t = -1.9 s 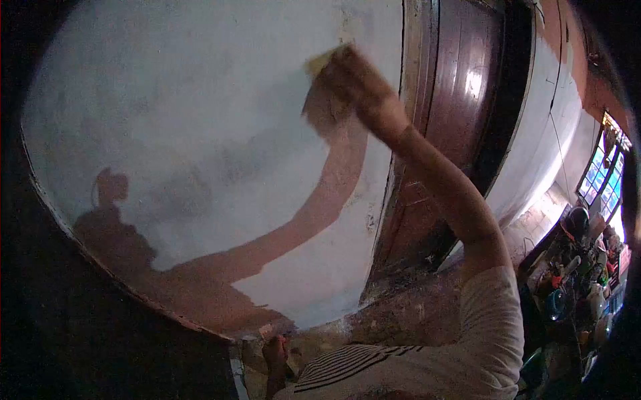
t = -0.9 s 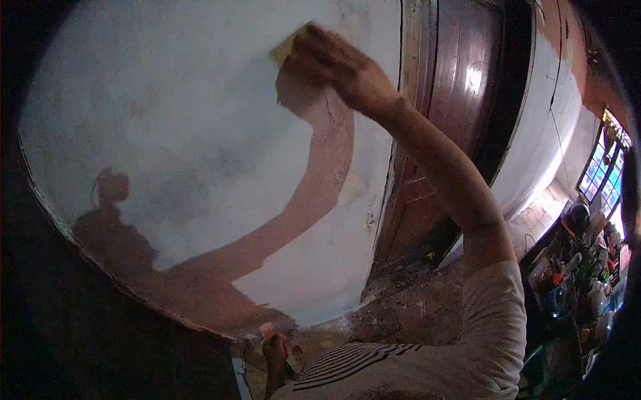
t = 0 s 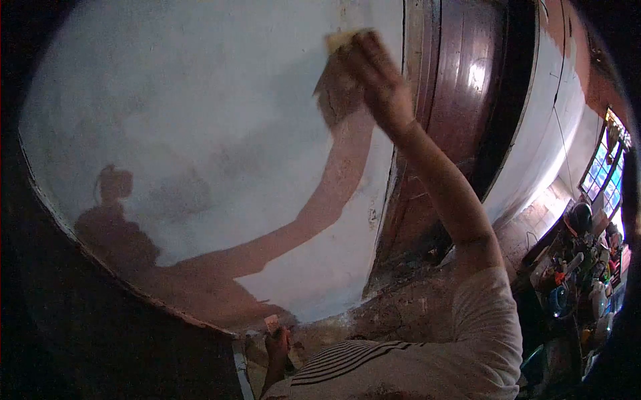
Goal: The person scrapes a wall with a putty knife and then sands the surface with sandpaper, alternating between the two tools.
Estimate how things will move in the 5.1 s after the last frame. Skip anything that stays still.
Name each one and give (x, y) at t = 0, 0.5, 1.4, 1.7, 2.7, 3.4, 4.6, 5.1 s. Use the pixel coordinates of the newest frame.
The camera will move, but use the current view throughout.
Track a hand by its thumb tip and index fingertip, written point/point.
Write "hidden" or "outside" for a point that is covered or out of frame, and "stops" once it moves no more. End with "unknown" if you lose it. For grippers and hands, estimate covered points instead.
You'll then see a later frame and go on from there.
yellow-backed sandpaper sheet: (348, 47) (329, 40) (327, 70) (327, 98) (325, 240) (378, 299) (363, 231) (380, 163)
putty knife with red and black handle: (281, 340) (282, 339) (264, 363) hidden hidden (352, 319) (341, 333) (322, 347)
left hand: (282, 325)/(286, 332) (283, 325)/(288, 330) (274, 359)/(275, 362) (270, 385)/(269, 387) (300, 373)/(299, 369) (365, 304)/(362, 307) (334, 314)/(338, 322) (312, 323)/(318, 333)
right hand: (353, 83)/(335, 60) (355, 59)/(337, 36) (349, 87)/(337, 64) (344, 121)/(327, 95) (339, 237)/(318, 217) (384, 301)/(378, 294) (372, 225)/(359, 226) (377, 168)/(370, 150)

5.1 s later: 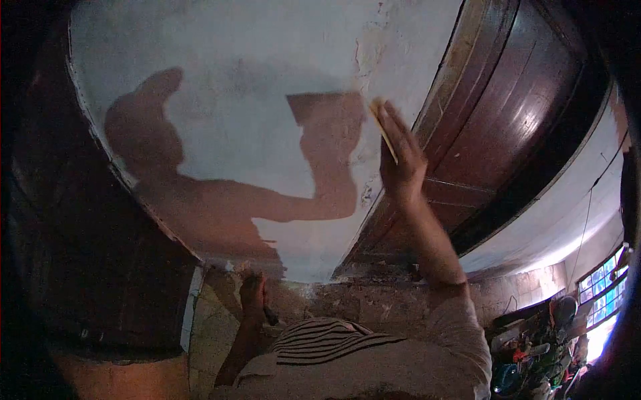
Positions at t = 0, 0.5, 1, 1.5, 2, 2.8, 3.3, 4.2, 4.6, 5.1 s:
yellow-backed sandpaper sheet: (384, 128) (404, 20) (370, 28) outside outside (355, 114) (354, 97) (396, 62) (416, 50) (441, 17)
putty knife with red and black handle: (261, 299) (255, 289) (258, 294) (253, 300) (252, 302) (255, 306) (256, 303) (260, 306) (261, 307) (255, 316)
left hand: (263, 272)/(264, 283) (261, 273)/(261, 282) (263, 274)/(263, 285) (256, 281)/(259, 288) (256, 282)/(260, 289) (254, 286)/(258, 297) (258, 286)/(261, 297) (261, 286)/(266, 298) (263, 290)/(267, 298) (256, 300)/(260, 309)
right hand: (380, 133)/(376, 108) (403, 69)/(385, 44) (381, 55)/(356, 45) (412, 14)/outside (380, 23)/(366, 6) (364, 132)/(340, 120) (360, 123)/(333, 112) (392, 92)/(377, 70) (417, 82)/(395, 61) (439, 42)/(430, 19)

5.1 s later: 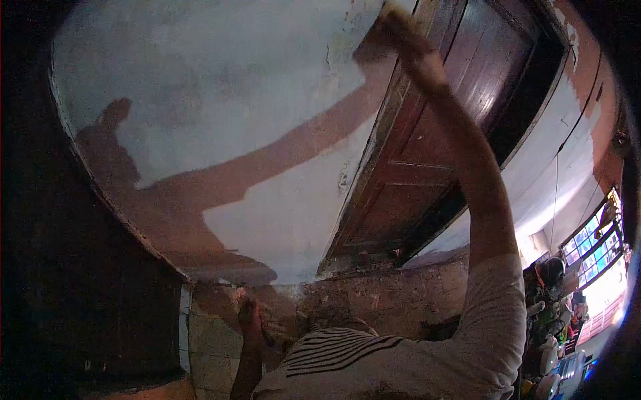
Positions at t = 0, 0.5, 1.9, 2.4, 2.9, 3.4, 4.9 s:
yellow-backed sandpaper sheet: (397, 20) (394, 10) (384, 27) (371, 60) (368, 61) (332, 209) (278, 252)
putty knife with red and black handle: (253, 314) (262, 317) (275, 304) (275, 304) (275, 305) (281, 310) (297, 277)
left hand: (252, 299)/(257, 307) (255, 301)/(264, 307) (269, 292)/(275, 299) (268, 294)/(275, 303) (273, 295)/(278, 303) (274, 298)/(282, 307) (282, 263)/(268, 252)
right hand: (395, 41)/(387, 22) (400, 32)/(389, 17) (400, 60)/(392, 48) (388, 89)/(376, 76) (381, 96)/(372, 82) (336, 218)/(327, 210) (310, 282)/(303, 272)

